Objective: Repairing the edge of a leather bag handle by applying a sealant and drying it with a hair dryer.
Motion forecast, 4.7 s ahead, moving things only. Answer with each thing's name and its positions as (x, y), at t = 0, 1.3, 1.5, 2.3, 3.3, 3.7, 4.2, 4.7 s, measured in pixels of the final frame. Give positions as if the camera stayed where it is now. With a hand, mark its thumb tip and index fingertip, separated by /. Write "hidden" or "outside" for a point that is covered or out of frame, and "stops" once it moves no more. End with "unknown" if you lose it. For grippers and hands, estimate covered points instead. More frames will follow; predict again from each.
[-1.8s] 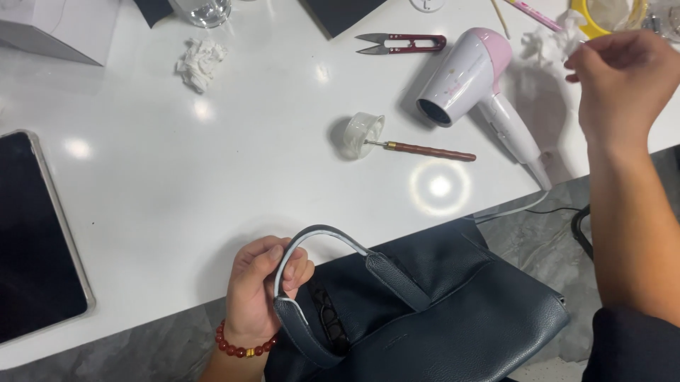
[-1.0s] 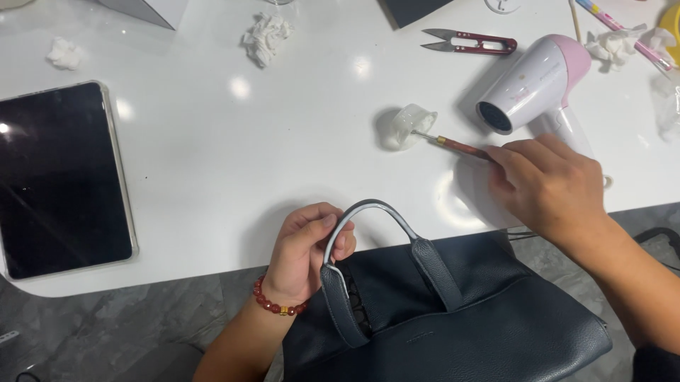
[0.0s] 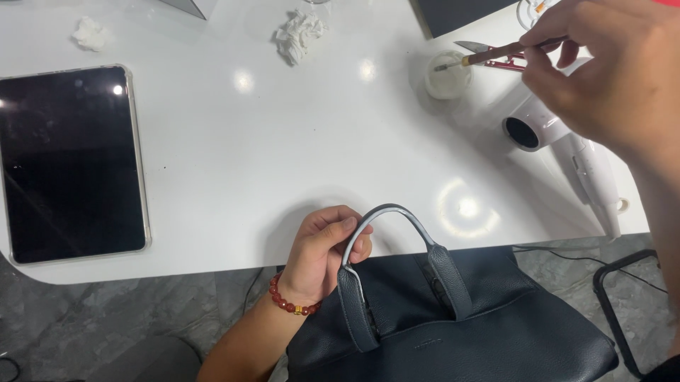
wooden-handled edge paint applicator: (501, 52) (529, 72) (545, 69) (527, 71) (493, 80) (489, 81) (447, 100) (451, 101)
small clear plastic sealant cup: (447, 76) (447, 76) (447, 76) (447, 76) (436, 63) (392, 92) stops
left hand: (349, 220)/(364, 231) (338, 212)/(351, 224) stops
right hand: (543, 52)/(542, 46) (555, 102)/(563, 94) (572, 93)/(577, 90) (542, 89)/(537, 64) (522, 98)/(517, 80) (522, 95)/(515, 82) (478, 108)/(466, 92) (458, 117)/(456, 84)

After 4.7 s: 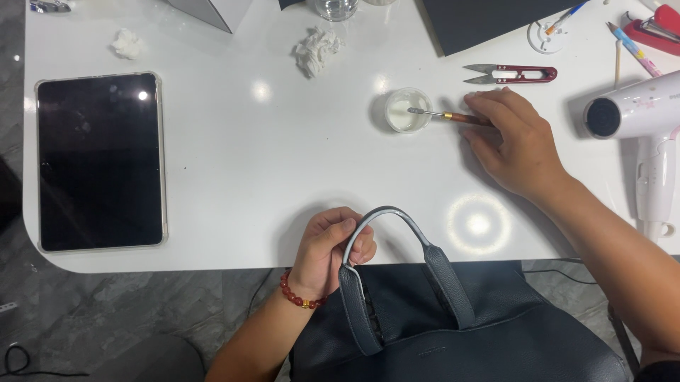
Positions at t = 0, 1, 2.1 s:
wooden-handled edge paint applicator: (463, 118) outside hidden
dark navy leather bag: (441, 327) (471, 319) (443, 333)
right hand: (470, 133)/(468, 101) outside unknown

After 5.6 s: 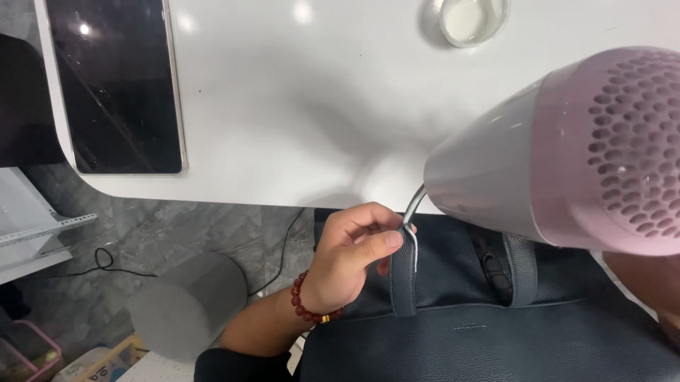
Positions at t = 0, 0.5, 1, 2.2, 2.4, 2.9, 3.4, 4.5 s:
pink and white hair dryer: hidden (601, 116) hidden (485, 93) (509, 67) (518, 77) (507, 96) (485, 86)
dark navy leather bag: (473, 313) (461, 323) (461, 323) (461, 323) (461, 323) (461, 323) (460, 316) (466, 298)
left hand: (394, 236)/(407, 235) (349, 205)/(368, 202) (346, 189)/(357, 188) (346, 141)/(345, 131) (349, 141)/(346, 137) (341, 183)/(343, 175) (399, 221)/(393, 218) (409, 197)/(405, 188)

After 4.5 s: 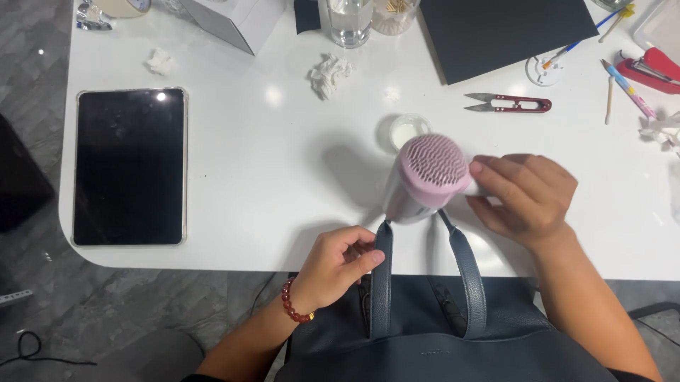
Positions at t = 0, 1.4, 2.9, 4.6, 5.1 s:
pink and white hair dryer: (427, 178) (466, 154) (419, 162) hidden hidden
dark navy leather bag: (430, 337) (437, 333) (465, 339) (431, 332) (423, 332)
left hand: (382, 257)/(378, 250) (373, 247)/(374, 246) (358, 244)/(349, 262) (370, 257)/(371, 269) (371, 262)/(370, 273)
right hand: (474, 176)/(477, 159) (512, 161)/(519, 140) (465, 172)/(474, 147) unknown

